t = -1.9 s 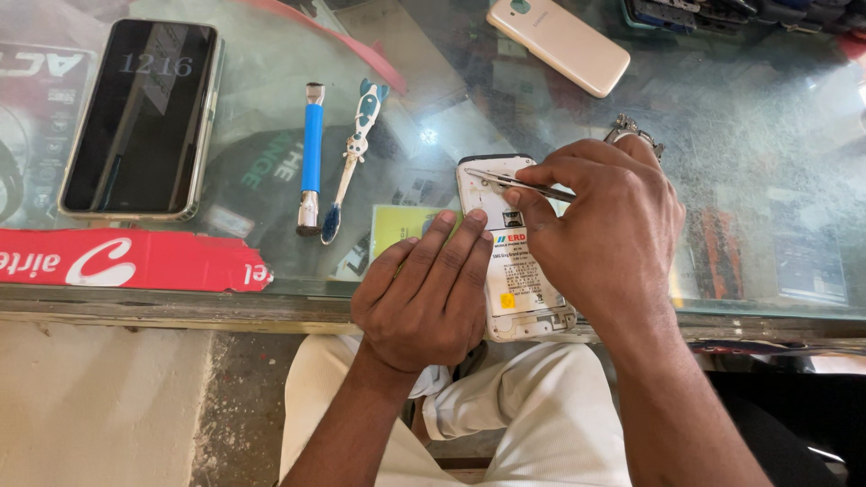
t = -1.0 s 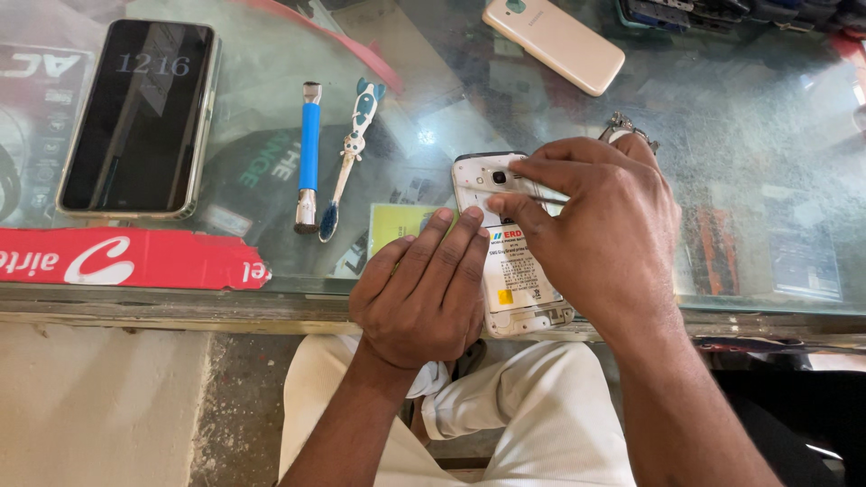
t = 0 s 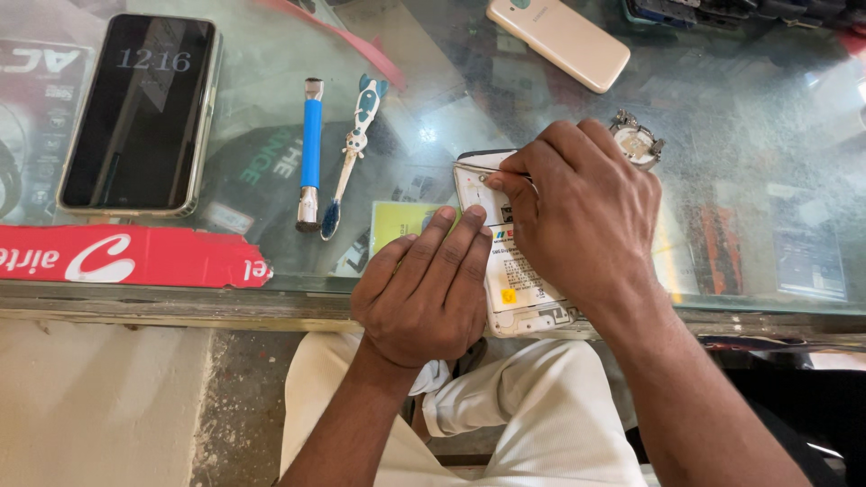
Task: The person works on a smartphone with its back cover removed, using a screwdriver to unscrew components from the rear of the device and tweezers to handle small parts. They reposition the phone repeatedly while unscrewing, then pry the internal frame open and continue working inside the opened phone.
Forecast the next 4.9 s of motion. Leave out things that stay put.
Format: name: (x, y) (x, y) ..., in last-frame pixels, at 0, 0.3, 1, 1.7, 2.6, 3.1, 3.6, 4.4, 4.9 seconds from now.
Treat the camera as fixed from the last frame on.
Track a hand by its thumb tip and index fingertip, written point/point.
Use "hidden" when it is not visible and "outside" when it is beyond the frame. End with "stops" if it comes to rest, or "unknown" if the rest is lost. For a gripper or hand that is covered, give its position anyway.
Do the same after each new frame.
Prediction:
white smartphone without back cover: (517, 243) (519, 245) (519, 250) (514, 262) stops
metal tweezers: (498, 172) (494, 170) (722, 221) (745, 232) stops
black and teal screwdriver: hidden hidden (614, 229) (618, 250) (618, 123) (502, 80) (499, 84) (494, 85) (491, 90)
left hand: (469, 254)/(479, 227) (473, 258)/(481, 227) (472, 270)/(485, 229) (523, 335)/(491, 268) (512, 322)/(495, 252) (510, 309)/(495, 251) stops
right hand: (498, 171)/(517, 178) (502, 176)/(523, 183) (708, 216)/(723, 198) (632, 325)/(624, 263) (601, 136)/(716, 66) (475, 112)/(561, 5) (470, 125)/(553, 13) (487, 133)/(555, 15) (460, 136)/outside

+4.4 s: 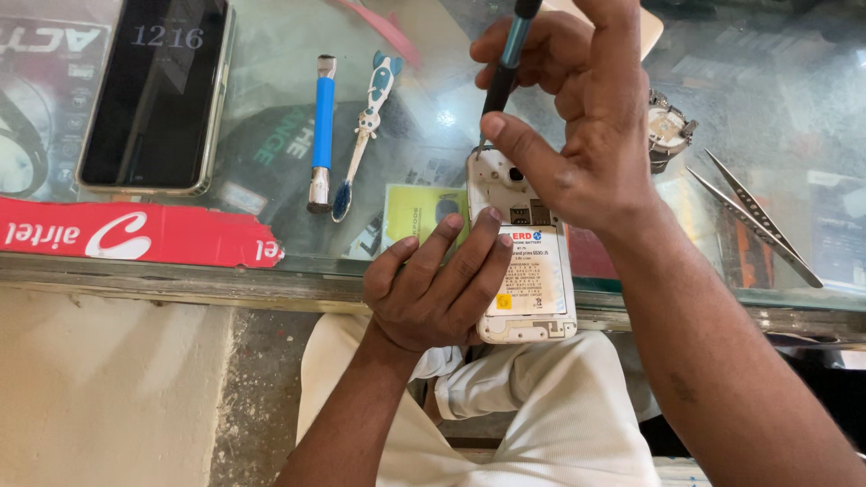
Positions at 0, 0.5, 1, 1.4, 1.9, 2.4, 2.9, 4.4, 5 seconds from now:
black and teal screwdriver: (505, 73) (502, 79) (495, 70) (496, 71) (501, 68) (496, 70) (552, 69) (561, 205) (553, 211)
left hand: (519, 293)/(501, 239) (518, 293)/(500, 237) (516, 288)/(500, 238) (515, 289)/(500, 239) (513, 287)/(500, 238) (517, 293)/(499, 237) (509, 270)/(501, 237) stops
right hand: (496, 122)/(565, 3) (469, 125)/outside (488, 130)/outside (474, 117)/outside (500, 120)/outside (494, 126)/outside (511, 90)/outside (528, 198)/(528, 166) (523, 201)/(523, 170)

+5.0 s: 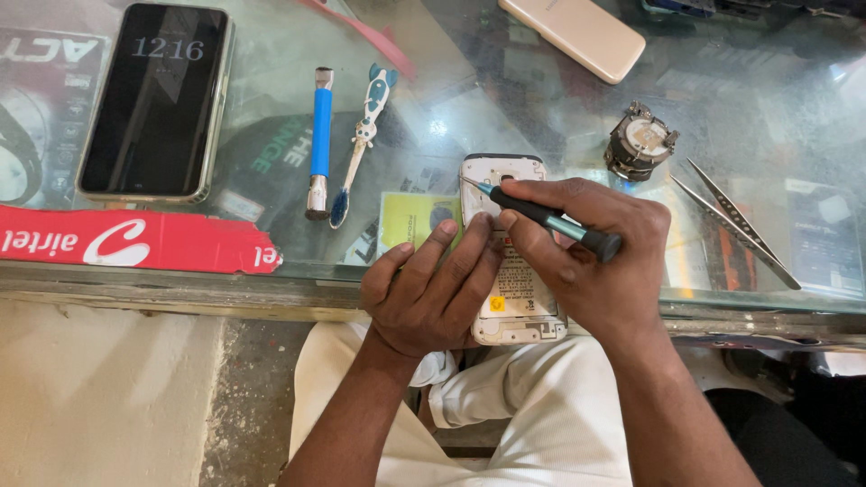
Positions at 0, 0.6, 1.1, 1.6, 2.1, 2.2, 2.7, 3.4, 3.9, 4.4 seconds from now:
white smartphone without back cover: (513, 249) (514, 250) (513, 249) (513, 250) (514, 250) (515, 250) (527, 263) stops
black and teal screwdriver: (545, 216) (559, 207) (552, 206) (557, 208) (559, 212) (567, 206) (579, 201) (580, 199) (582, 193) (790, 245)
left hand: (499, 270)/(494, 241) (502, 273)/(493, 242) (500, 267)/(495, 241) (501, 276)/(495, 241) (505, 281)/(496, 237) (495, 300)/(492, 241) (448, 161)/(456, 163) (463, 168)/(473, 160) (477, 153)/(465, 152) (601, 201)/(599, 194)
right hand: (517, 207)/(516, 177) (522, 199)/(529, 166) (516, 199)/(520, 168) (523, 200)/(529, 166) (530, 200)/(534, 169) (536, 197)/(542, 168) (557, 195)/(556, 166) (556, 191)/(554, 166) (556, 190)/(552, 166) (763, 218)/(772, 194)

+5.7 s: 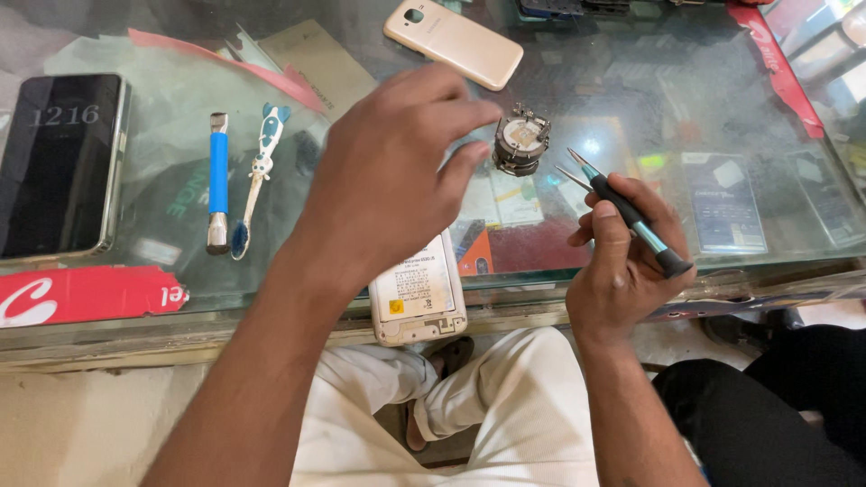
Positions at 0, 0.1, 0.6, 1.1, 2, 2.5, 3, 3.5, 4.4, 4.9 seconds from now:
white smartphone without back cover: (413, 264) (413, 264) (413, 264) (411, 257) (396, 256) (390, 264) (412, 261) (411, 261) (391, 251) (386, 250)
black and teal screwdriver: (629, 215) (627, 214) (587, 238) (516, 246) (431, 224) stops
white ERD phone battery: (414, 279) (414, 279) (414, 279) (414, 279) (400, 268) (396, 278) (422, 292) hidden hidden hidden
left hand: (487, 145)/(499, 113) (424, 195)/(424, 162) (454, 371)/(404, 286) (417, 348)/(402, 286) (385, 339)/(363, 297) (392, 313)/(369, 249) (420, 340)/(376, 268) (391, 229)/(371, 113) (349, 200)/(378, 112) (355, 214)/(365, 114)
right hand: (611, 202)/(618, 175) (610, 201)/(617, 176) (584, 210)/(572, 199) (512, 240)/(503, 201) (440, 324)/(413, 286) (438, 316)/(408, 297) (452, 188)/(406, 189) (424, 174)/(388, 168) (407, 177)/(395, 188) (398, 172)/(387, 189)

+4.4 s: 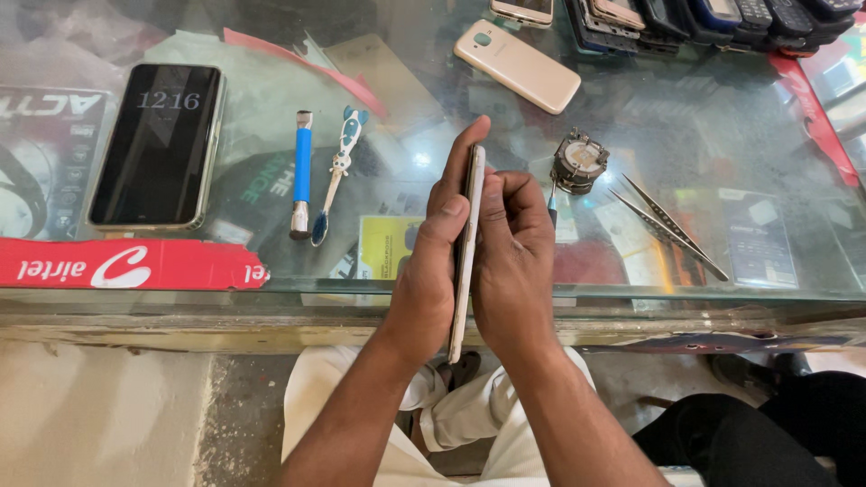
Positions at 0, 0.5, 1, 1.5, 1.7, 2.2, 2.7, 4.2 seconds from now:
white smartphone without back cover: (467, 252) (462, 250) (421, 220) (430, 208) (429, 208) (429, 208) (435, 213) (443, 214)
black and teal screwdriver: (552, 214) (552, 214) (552, 214) (552, 214) (552, 214) (574, 243) (580, 276) (611, 375)
white ERD phone battery: hidden hidden (431, 244) (433, 215) (428, 212) (427, 213) (433, 227) (444, 239)
left hand: (456, 200)/(477, 124) (462, 213)/(465, 125) (373, 166)/(404, 114) (374, 152)/(412, 128) (375, 155)/(412, 134) (377, 155)/(416, 138) (384, 152)/(429, 120) (396, 151)/(435, 104)
right hand: (492, 185)/(476, 194) (485, 179)/(468, 195) (470, 253)/(460, 229) (523, 294)/(542, 268) (532, 287)/(551, 255) (525, 286)/(541, 259) (562, 292)/(566, 271) (510, 342)/(528, 331)

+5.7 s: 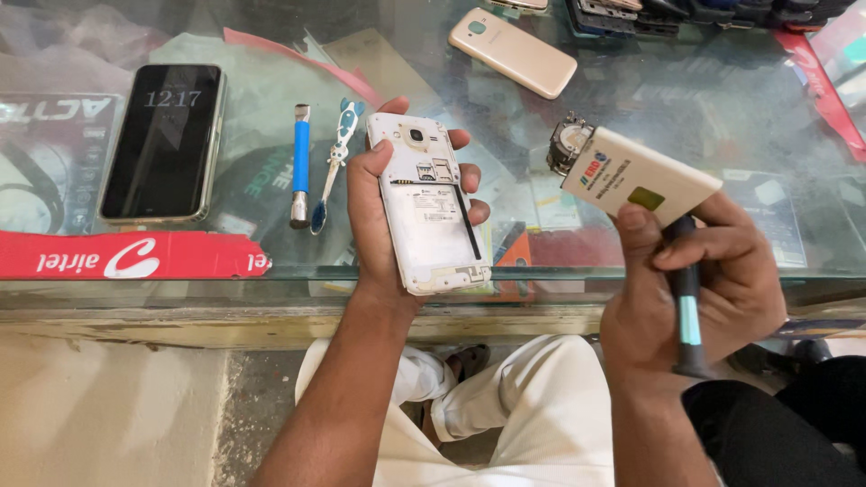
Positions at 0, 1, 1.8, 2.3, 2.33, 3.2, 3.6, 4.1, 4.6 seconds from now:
white smartphone without back cover: (428, 203) (396, 293) (450, 191) (444, 191) (444, 191) (445, 188) (442, 193) stops
black and teal screwdriver: (685, 287) (598, 181) (561, 232) (509, 228) (509, 228) (504, 243) (519, 249) (518, 240) (508, 244)
white ERD phone battery: (640, 179) (436, 106) stops
left hand: (382, 149)/(406, 103) (337, 233)/(382, 169) (399, 123)/(441, 98) (397, 118)/(436, 92) (397, 119)/(437, 93) (401, 117)/(440, 94) (396, 117)/(444, 94) (390, 117)/(435, 88) (391, 116)/(431, 89)
right hand: (624, 209)/(650, 256) (551, 152)/(538, 137) (526, 221)/(542, 201) (479, 214)/(495, 198) (480, 213)/(496, 198) (470, 217)/(489, 204) (483, 222)/(507, 212) (493, 210)/(511, 207) (484, 213)/(495, 204)

